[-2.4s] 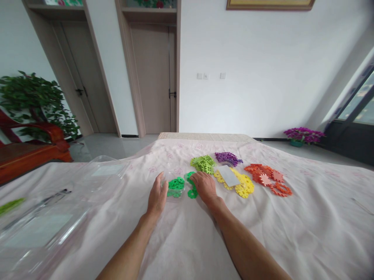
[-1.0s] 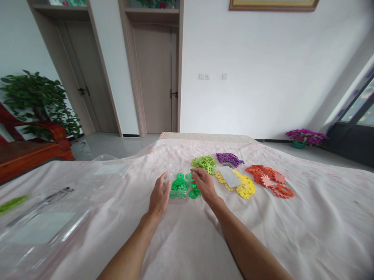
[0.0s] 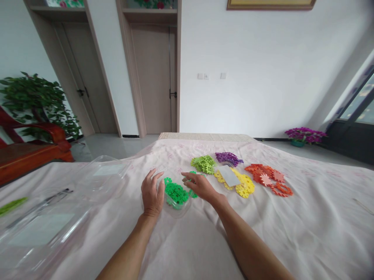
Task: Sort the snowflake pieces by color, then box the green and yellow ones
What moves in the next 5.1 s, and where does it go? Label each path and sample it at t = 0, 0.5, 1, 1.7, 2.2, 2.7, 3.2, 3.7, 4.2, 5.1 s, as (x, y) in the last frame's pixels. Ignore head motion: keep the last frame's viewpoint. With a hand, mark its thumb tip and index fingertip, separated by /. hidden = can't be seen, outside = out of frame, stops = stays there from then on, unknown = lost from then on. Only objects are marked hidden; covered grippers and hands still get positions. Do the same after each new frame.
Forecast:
clear plastic clamshell box with label: (178, 194) (178, 195) (178, 194) (175, 189) (174, 189) (175, 187) stops
left hand: (162, 181)/(163, 174) (155, 180)/(159, 180) (170, 187)/(170, 193) (173, 186)/(172, 182) (173, 186)/(169, 180) (172, 186)/(170, 179) (175, 188)/(173, 179) (175, 187)/(173, 178) (175, 187)/(170, 173) (176, 187)/(170, 173)
right hand: (186, 183)/(181, 174) (198, 180)/(193, 178) (194, 186)/(191, 184) (198, 168)/(196, 170) (193, 173)/(190, 171) (190, 183)/(192, 174) (191, 183)/(192, 183) (197, 170)/(196, 174) (191, 171)/(189, 169) (202, 189)/(200, 182)

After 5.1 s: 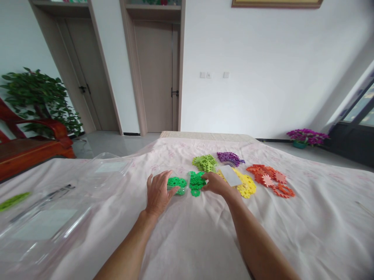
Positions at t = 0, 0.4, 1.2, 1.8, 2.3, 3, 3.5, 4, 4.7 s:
bunch of green snowflake pieces: (200, 181) (199, 180) (198, 166) hidden hidden hidden hidden hidden hidden
bunch of green snowflake pieces: hidden hidden (201, 186) (201, 186) (201, 185) (193, 168) hidden hidden hidden
green snowflake piece: hidden hidden hidden hidden hidden (195, 192) (195, 192) (193, 189) (198, 173)
right hand: (204, 188)/(201, 181) (202, 186)/(200, 181) (200, 166)/(198, 164) (204, 178)/(202, 178) (205, 189)/(205, 183) (196, 171)/(199, 170) (197, 184)/(195, 182) (194, 198)/(192, 189) (204, 173)/(201, 177)

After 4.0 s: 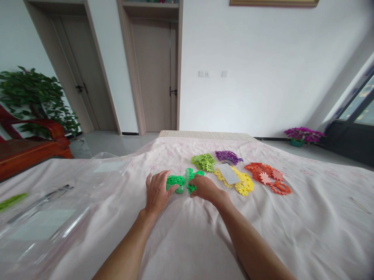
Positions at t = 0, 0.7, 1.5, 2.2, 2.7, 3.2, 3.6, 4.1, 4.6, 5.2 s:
green snowflake piece: (192, 187) (197, 172) hidden hidden hidden hidden hidden hidden hidden hidden
green snowflake piece: hidden hidden hidden hidden hidden (192, 169) (194, 168) (194, 168) (196, 174) (195, 176)
right hand: (193, 196)/(191, 188) (202, 172)/(200, 175) (197, 172)/(193, 167) (193, 176)/(192, 175) (195, 169)/(191, 165) (199, 177)/(192, 169) (198, 179)/(191, 172) (198, 178)/(191, 171) (201, 174)/(198, 170) (197, 178)/(195, 174)

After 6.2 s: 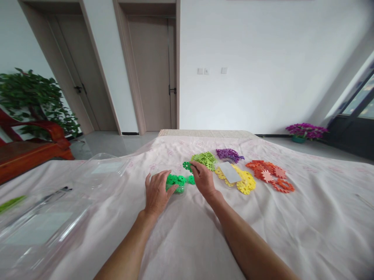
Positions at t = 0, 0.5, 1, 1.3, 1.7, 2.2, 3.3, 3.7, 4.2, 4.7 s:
green snowflake piece: (192, 180) (191, 180) (192, 176) (197, 173) (181, 179) hidden hidden hidden hidden hidden
left hand: (177, 184)/(172, 172) (177, 184)/(171, 171) (177, 184)/(172, 173) (177, 184)/(172, 173) (171, 181)/(166, 168) (169, 178)/(162, 166) (164, 176)/(159, 168) stops
right hand: (192, 167)/(189, 164) (192, 177)/(191, 173) (193, 176)/(193, 178) (200, 171)/(200, 171) (193, 170)/(189, 165) unknown

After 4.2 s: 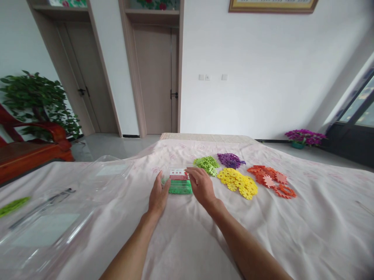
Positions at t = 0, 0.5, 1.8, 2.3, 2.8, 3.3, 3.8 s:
clear plastic clamshell box with label: (180, 183) (181, 182) (181, 183) (181, 159) (177, 153) stops
left hand: (169, 179)/(162, 171) (166, 178)/(163, 171) (164, 179)/(168, 179) (157, 178)/(154, 172) (163, 182)/(159, 174) (124, 171)/(134, 169) (117, 178)/(126, 171)
right hand: (190, 175)/(184, 170) (193, 176)/(193, 167) (194, 171)/(197, 175) (186, 160)/(188, 163) (175, 173)/(174, 169) (192, 200)/(188, 189) (191, 200)/(188, 189)

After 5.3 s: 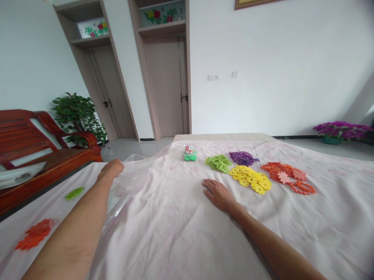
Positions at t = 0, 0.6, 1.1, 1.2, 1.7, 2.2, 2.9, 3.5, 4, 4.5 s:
clear plastic clamshell box with label: hidden hidden (205, 184) (204, 185) (206, 183) (201, 180) (209, 185) (214, 182) stops
right hand: (206, 191)/(202, 185) (208, 189)/(204, 184) (225, 175)/(220, 171) (223, 175)/(220, 171) (227, 179)/(227, 172) (225, 176)/(226, 173) (218, 178)/(214, 175) (228, 169)/(226, 173) (252, 170)/(254, 169) (250, 174)/(253, 172)

